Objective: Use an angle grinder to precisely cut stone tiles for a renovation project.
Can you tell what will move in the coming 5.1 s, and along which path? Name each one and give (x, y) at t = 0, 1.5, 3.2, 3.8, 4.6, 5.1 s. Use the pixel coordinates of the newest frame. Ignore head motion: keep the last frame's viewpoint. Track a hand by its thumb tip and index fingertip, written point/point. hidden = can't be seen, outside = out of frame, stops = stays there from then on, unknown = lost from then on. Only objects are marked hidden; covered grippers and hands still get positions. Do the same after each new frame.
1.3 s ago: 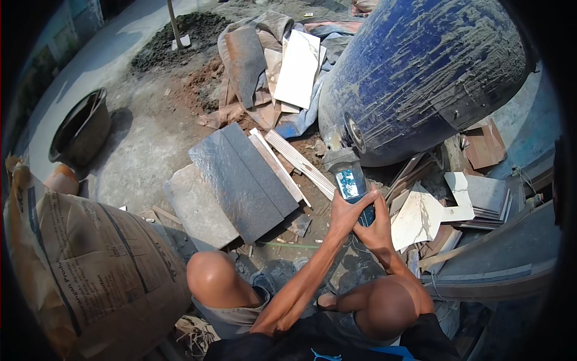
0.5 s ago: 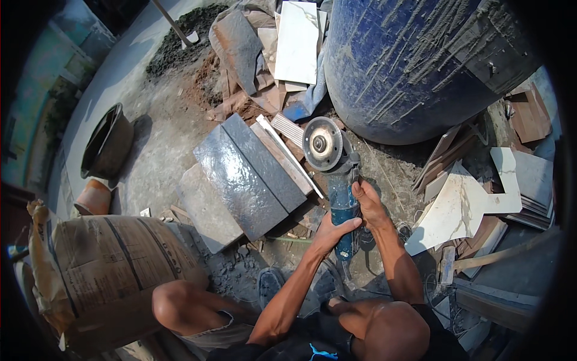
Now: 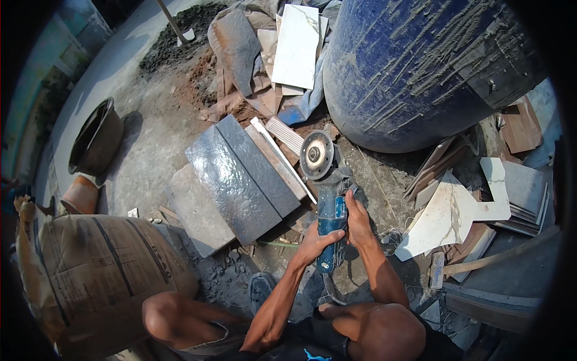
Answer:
blue angle grinder: (330, 200) (317, 185) (339, 206) (330, 209) (334, 211) (333, 214)
left hand: (343, 232)/(342, 227) (337, 239)/(317, 223) (239, 187)/(205, 182) (237, 187)/(207, 196) stops
right hand: (349, 190)/(330, 195) (313, 209)/(312, 197) (336, 222)/(338, 205) (328, 223)/(331, 206) (331, 226)/(334, 208) (331, 231)/(333, 210)

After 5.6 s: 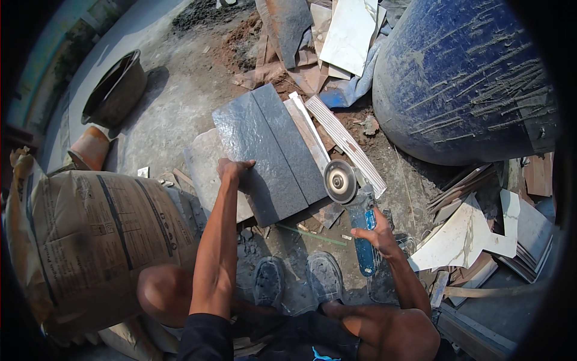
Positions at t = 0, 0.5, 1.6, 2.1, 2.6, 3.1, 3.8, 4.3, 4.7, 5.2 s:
blue angle grinder: (359, 214) (358, 216) (355, 222) (354, 223) (352, 223) (350, 223) (343, 207) (325, 174) (309, 141) (288, 110)
left hand: (248, 164)/(235, 167) (243, 163)/(230, 162) (240, 161)/(232, 162) (254, 157)/(232, 169) (254, 158)/(232, 166) (253, 159)/(231, 166) (252, 159)/(231, 169) (257, 162)/(229, 168) (261, 163)/(231, 169) (262, 166)/(234, 173)
right hand: (353, 231)/(359, 212) (352, 233)/(365, 209) (348, 241)/(356, 217) (348, 241)/(357, 214) (348, 242)/(356, 219) (347, 242)/(354, 219) (339, 226)/(349, 204) (322, 191)/(331, 171) (306, 158)/(316, 139) (284, 124)/(299, 110)

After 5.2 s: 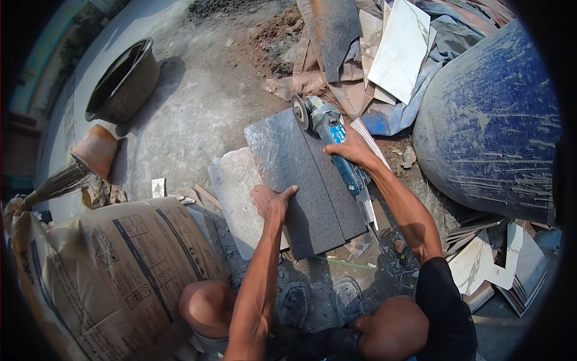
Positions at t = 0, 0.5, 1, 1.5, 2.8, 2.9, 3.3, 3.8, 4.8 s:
blue angle grinder: (331, 134) (327, 110) (413, 192) (429, 237) (406, 232) (407, 232) (419, 239) (415, 249) (415, 239)
glossy dark gray tile: (294, 185) (296, 183) (292, 184) (237, 206) (254, 218) stops
dark gray tile with a scored line: (334, 181) (334, 181) (334, 181) (334, 181) (334, 181) (334, 181) (334, 181) (328, 181) (288, 167)
left hand: (296, 190)/(263, 192) (295, 187)/(261, 189) (257, 171)/(259, 180) (203, 194)/(207, 200) (400, 293)/(395, 270) (400, 296)/(395, 267) (394, 299)/(394, 269) (336, 138)/(335, 113) (246, 127)/(211, 133)
right hand: (327, 151)/(340, 133) (321, 125)/(328, 115) (408, 207)/(409, 191) (424, 252)/(424, 236) (406, 251)/(393, 238) (403, 258)/(394, 241) (405, 262)/(413, 244) (400, 281)/(407, 257) (407, 272)/(410, 249)

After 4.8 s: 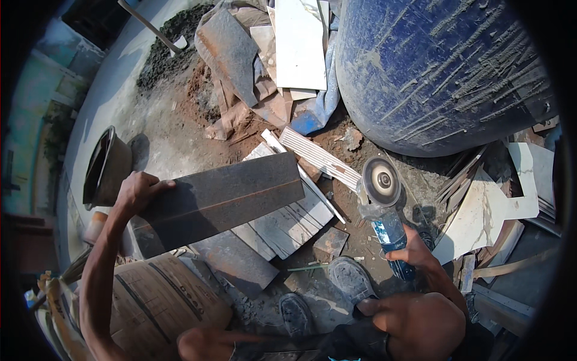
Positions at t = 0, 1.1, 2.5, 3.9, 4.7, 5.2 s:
blue angle grinder: (385, 219) (372, 209) (354, 189) (339, 190) (356, 184) (342, 175)
dark gray tile with a scored line: (219, 202) (306, 184) (298, 173) (293, 179) (300, 173) (298, 173)
left hand: (177, 185)/(160, 197) (308, 219)/(319, 227) (327, 222)/(334, 226) (348, 237)/(358, 228) (326, 228)/(314, 225) (305, 199)/(290, 189)
right hand: (387, 257)/(384, 231) (382, 242)/(376, 222) (362, 223)/(356, 202) (350, 222)/(342, 206) (354, 221)/(362, 199) (343, 211)/(351, 188)

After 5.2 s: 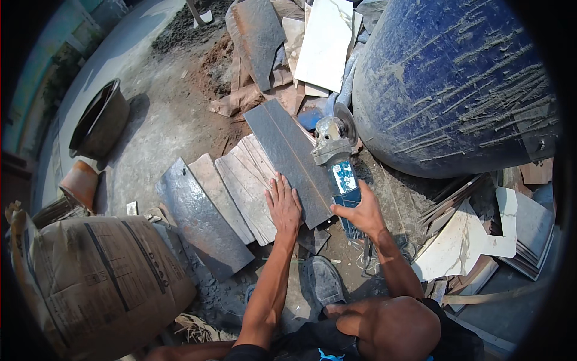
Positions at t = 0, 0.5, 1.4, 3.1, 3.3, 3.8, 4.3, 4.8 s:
blue angle grinder: (340, 171) (271, 130) (256, 126) stops
dark gray tile with a scored line: (294, 162) (299, 176) hidden (305, 158) stops
left hand: (295, 190)/(282, 177) (307, 228)/(285, 181) unknown
right hand: (334, 206)/(345, 186) (274, 160)/(293, 140) (254, 149)/(274, 132) (253, 148)/(273, 134) (254, 148)/(274, 134) (253, 147)/(271, 137) (253, 145)/(267, 142) (255, 148)/(270, 142)

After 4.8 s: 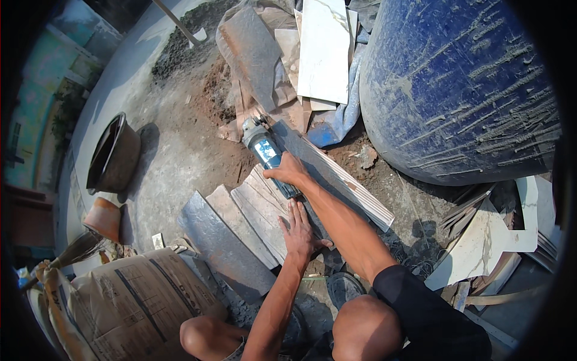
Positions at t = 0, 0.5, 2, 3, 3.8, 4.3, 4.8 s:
blue angle grinder: (265, 152) (267, 154) (271, 157) (274, 160) (277, 164) (279, 165) (280, 168)
right hand: (266, 175)/(282, 164) (268, 178)/(285, 164) (272, 181)/(286, 170) (277, 185)/(290, 173) (280, 189)/(293, 176) (281, 192)/(297, 176) unknown

